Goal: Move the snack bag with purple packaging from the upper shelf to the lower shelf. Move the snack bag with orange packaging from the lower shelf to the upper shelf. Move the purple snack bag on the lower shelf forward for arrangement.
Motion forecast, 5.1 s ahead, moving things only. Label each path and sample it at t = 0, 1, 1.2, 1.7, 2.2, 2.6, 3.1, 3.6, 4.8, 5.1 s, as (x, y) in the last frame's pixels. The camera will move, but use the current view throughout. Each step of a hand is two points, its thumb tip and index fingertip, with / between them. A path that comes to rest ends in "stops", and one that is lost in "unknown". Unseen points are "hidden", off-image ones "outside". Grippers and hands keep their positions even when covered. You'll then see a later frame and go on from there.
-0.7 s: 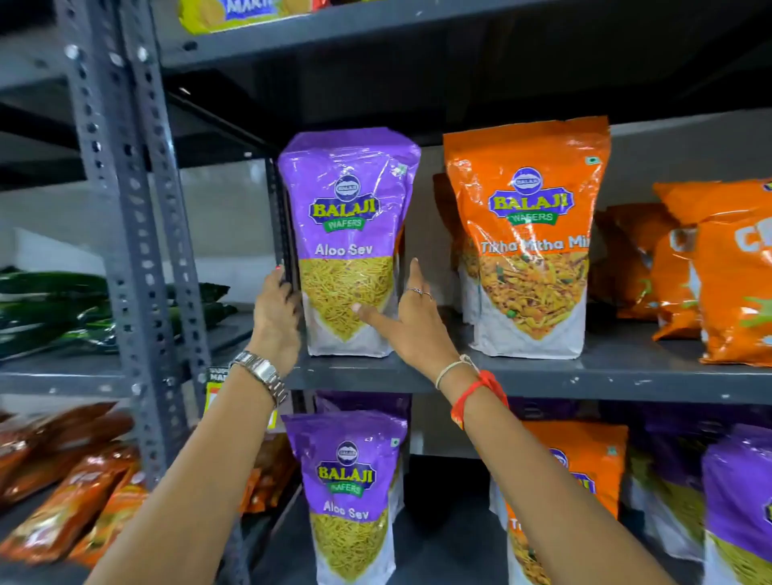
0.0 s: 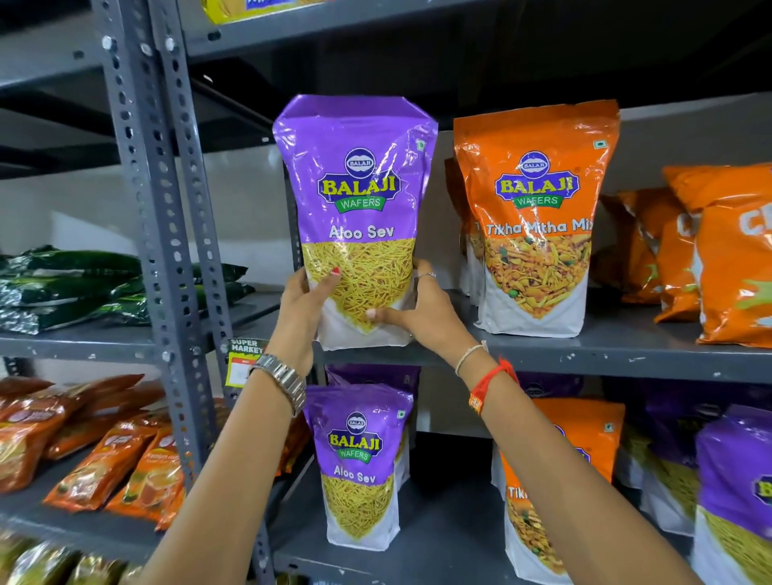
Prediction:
purple Balaji Aloo Sev snack bag: (358, 222) (395, 495) (411, 490) (420, 472) stops
orange Balaji Tikha Mitha Mix snack bag: (573, 470) (573, 470) (573, 470) (573, 470) (551, 474) (546, 477) (485, 435) (378, 259) (345, 293) (345, 293)
left hand: (340, 272)/(333, 266) (399, 582)/(363, 555) (413, 572)/(382, 549) (418, 550)/(378, 523) (532, 527)/(495, 491) (537, 531)/(524, 507) (475, 524)/(470, 503) (356, 325)/(351, 317) (307, 269)/(285, 256) (350, 392)/(346, 380)
right hand: (365, 314)/(398, 267) outside/(432, 514) (444, 581)/(452, 504) (460, 559)/(474, 496) (542, 534)/(609, 508) (555, 561)/(590, 526) (513, 554)/(551, 505) (375, 355)/(432, 324) (368, 286)/(413, 265) (441, 422)/(447, 413)

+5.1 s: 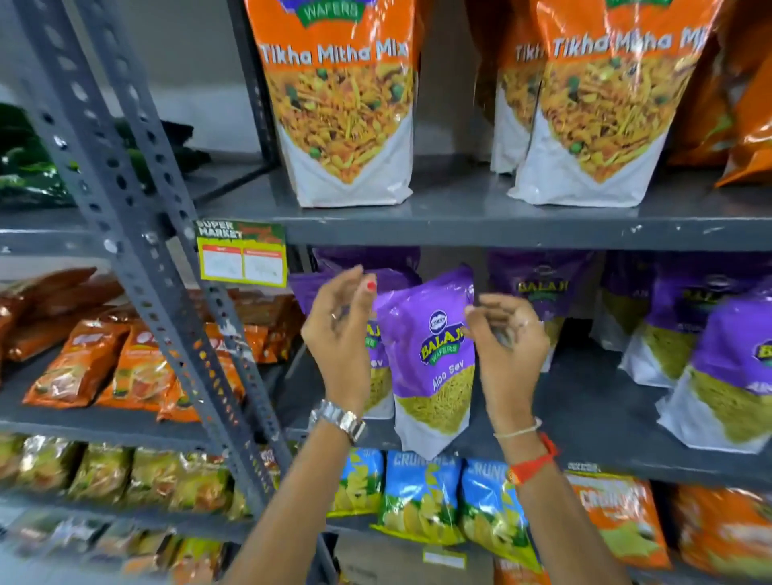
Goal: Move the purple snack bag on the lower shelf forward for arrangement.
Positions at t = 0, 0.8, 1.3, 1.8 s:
purple Balaji Aloo Sev snack bag: (432, 362) (435, 352) (550, 337) (557, 347)
left hand: (367, 281)/(360, 267) (421, 409)/(402, 389) (516, 375)/(510, 362) (525, 381)/(520, 367)
right hand: (471, 308)/(481, 299) (454, 381)/(468, 384) (561, 369)/(577, 378) (566, 385)/(585, 392)

